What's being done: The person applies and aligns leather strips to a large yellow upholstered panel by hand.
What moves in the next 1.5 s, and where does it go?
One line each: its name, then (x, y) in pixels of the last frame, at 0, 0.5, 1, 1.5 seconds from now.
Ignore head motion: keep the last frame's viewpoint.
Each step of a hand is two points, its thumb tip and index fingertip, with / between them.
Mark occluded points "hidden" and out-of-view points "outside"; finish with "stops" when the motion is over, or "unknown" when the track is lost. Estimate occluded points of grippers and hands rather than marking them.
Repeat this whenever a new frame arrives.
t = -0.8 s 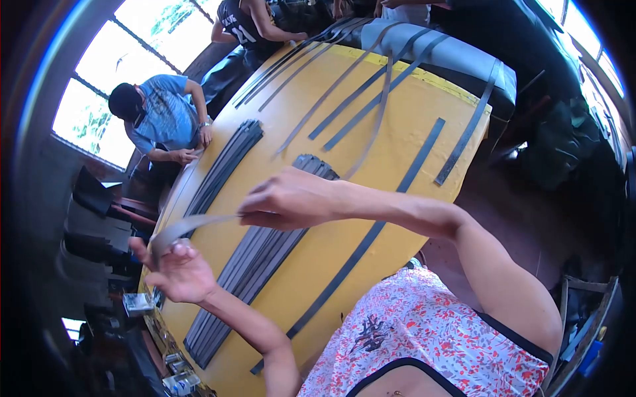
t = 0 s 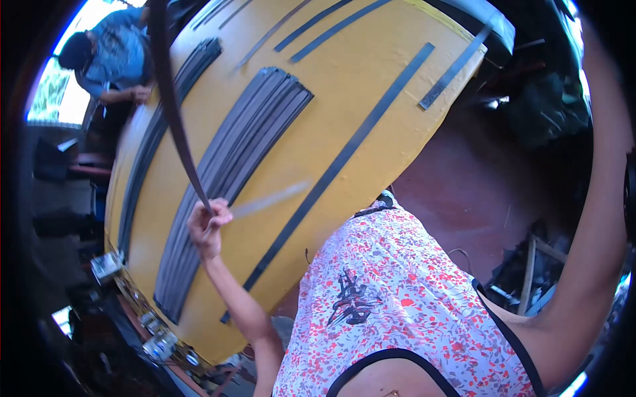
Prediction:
long gray-brown leather strip: (174, 119) (299, 217) (319, 232) (306, 242)
left hand: (218, 226)/(214, 221) (232, 309)/(230, 310) (239, 321)/(235, 324) (229, 337)/(225, 337)

